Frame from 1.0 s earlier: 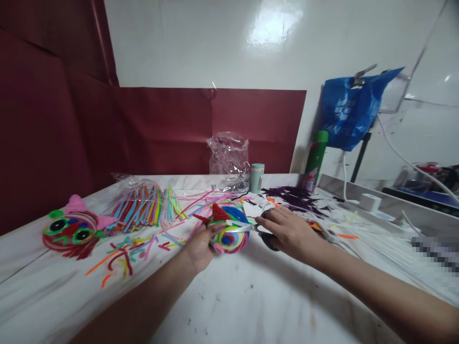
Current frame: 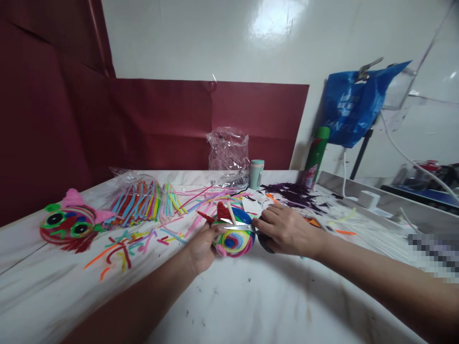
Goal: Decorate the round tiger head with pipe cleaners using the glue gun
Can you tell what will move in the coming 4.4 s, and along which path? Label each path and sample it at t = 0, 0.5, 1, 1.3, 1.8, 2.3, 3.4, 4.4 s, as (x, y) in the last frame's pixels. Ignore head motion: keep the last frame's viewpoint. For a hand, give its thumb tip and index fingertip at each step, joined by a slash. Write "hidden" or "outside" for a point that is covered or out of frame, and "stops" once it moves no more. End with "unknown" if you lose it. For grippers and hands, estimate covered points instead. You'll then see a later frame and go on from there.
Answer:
round multicolored pipe-cleaner tiger head with red ears: (234, 232) (231, 229) (232, 230) (231, 228) (231, 230) (231, 229) (230, 228) (223, 217)
black-handled scissors: (252, 228) (247, 223) (250, 227) (248, 227) (249, 226) (249, 226) (248, 222) (272, 218)
left hand: (228, 228)/(225, 220) (228, 223)/(227, 218) (229, 226)/(226, 222) (227, 226)/(222, 216) (228, 225)/(224, 218) (229, 223)/(222, 219) (228, 223)/(221, 216) (225, 218)/(213, 205)
right hand: (263, 230)/(256, 228) (259, 223)/(252, 221) (265, 233)/(254, 228) (266, 234)/(256, 230) (260, 228)/(255, 228) (261, 227)/(252, 225) (259, 222)/(251, 220) (261, 205)/(259, 198)

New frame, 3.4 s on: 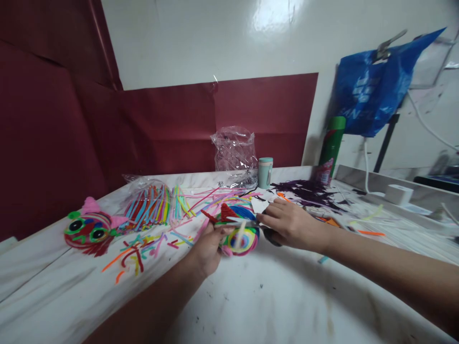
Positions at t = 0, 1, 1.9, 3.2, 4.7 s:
round multicolored pipe-cleaner tiger head with red ears: (238, 231) (230, 220) (237, 225) (235, 226) (234, 228)
black-handled scissors: (256, 225) (284, 219) (290, 218) stops
left hand: (235, 227)/(228, 219) (231, 222)/(219, 207) (244, 236)/(229, 217) (237, 228)/(224, 218) (244, 234)/(222, 211)
right hand: (269, 224)/(259, 222) (271, 206)/(269, 198) (250, 224)/(247, 211) (250, 228)/(247, 213) (252, 239)/(255, 242)

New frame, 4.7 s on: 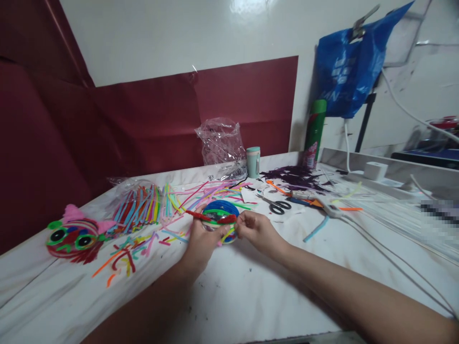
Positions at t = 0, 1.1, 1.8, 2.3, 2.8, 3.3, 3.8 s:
left hand: (230, 225)/(209, 205) (226, 224)/(211, 205) (226, 221)/(216, 205) (227, 221)/(217, 206) (226, 222)/(216, 207) (228, 223)/(218, 209) (219, 216)/(222, 214)
right hand: (238, 229)/(240, 231) (230, 222)/(238, 224) (233, 217)/(240, 223) (231, 222)/(241, 224) (232, 224)/(241, 225) (230, 222)/(244, 226) (242, 203)/(249, 213)

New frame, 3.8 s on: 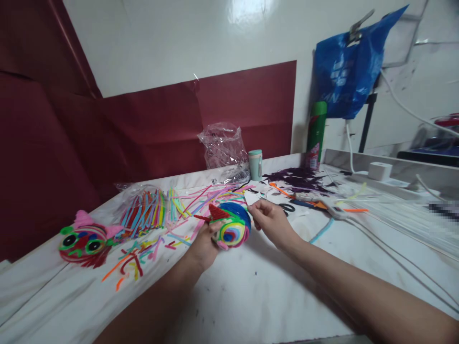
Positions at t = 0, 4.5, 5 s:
round multicolored pipe-cleaner tiger head with red ears: (231, 226) (219, 213) (219, 212)
white glue gun with orange trigger: (323, 202) (271, 251) (272, 251)
left hand: (224, 220)/(228, 218) (219, 221)/(210, 205) (220, 221)/(213, 204)
right hand: (247, 206)/(254, 216) (263, 253)/(269, 261) unknown

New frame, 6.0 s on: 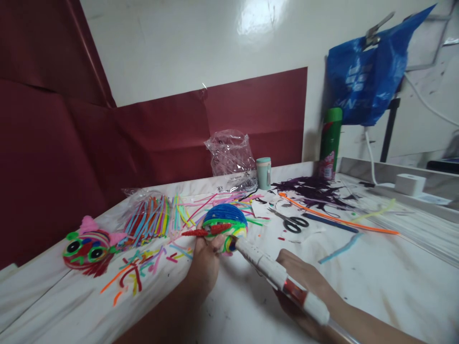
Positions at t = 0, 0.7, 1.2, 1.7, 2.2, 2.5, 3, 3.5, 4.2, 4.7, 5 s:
round multicolored pipe-cleaner tiger head with red ears: (224, 226) (224, 230) (226, 228) (228, 230) (225, 230) (225, 232) (230, 235) (232, 238) (231, 239) (237, 241) (236, 240)
white glue gun with orange trigger: (283, 278) (314, 213) (322, 220) (324, 227) stops
left hand: (224, 235)/(213, 217) (216, 228)/(217, 222) (221, 228)/(219, 224) (222, 230)/(222, 225) (227, 238)/(213, 216) (232, 240)/(211, 216) (234, 240)/(217, 219) (241, 245)/(219, 223) (235, 239)/(216, 221) (237, 238)/(223, 223) (229, 231)/(222, 221)
right hand: (277, 276)/(279, 286) (298, 224)/(290, 229) (312, 210)/(318, 218) (338, 214)/(348, 222) (243, 243)/(246, 226) (243, 239)/(246, 228) (247, 240)/(252, 231) (248, 242)/(255, 237) (253, 238)/(255, 242) (250, 236)/(255, 242) (255, 230)/(255, 230)

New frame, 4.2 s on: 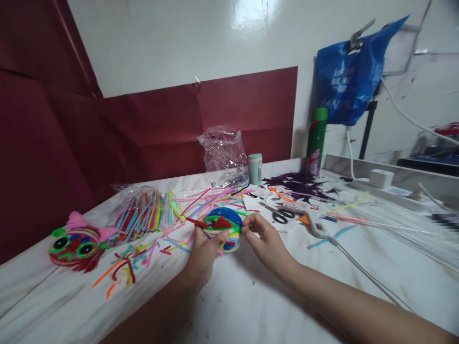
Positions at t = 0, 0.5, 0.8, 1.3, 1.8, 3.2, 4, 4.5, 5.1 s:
round multicolored pipe-cleaner tiger head with red ears: (223, 229) (229, 231) (228, 230) (219, 223) (213, 220) (219, 223) (225, 228) (222, 227) (226, 232)
left hand: (227, 230)/(209, 214) (229, 229)/(215, 216) (222, 222)/(214, 214) (200, 214)/(199, 217) (196, 211)/(196, 216) (221, 226)/(210, 214) (226, 230)/(214, 214) (226, 226)/(211, 214) (232, 231)/(217, 218)
right hand: (244, 227)/(246, 232) (241, 226)/(246, 232) (245, 220)/(246, 221) (241, 225)/(244, 224) (245, 220)/(248, 222) (236, 224)/(235, 227) (237, 223)/(245, 229) (234, 226)/(241, 235) (236, 232)/(242, 231)

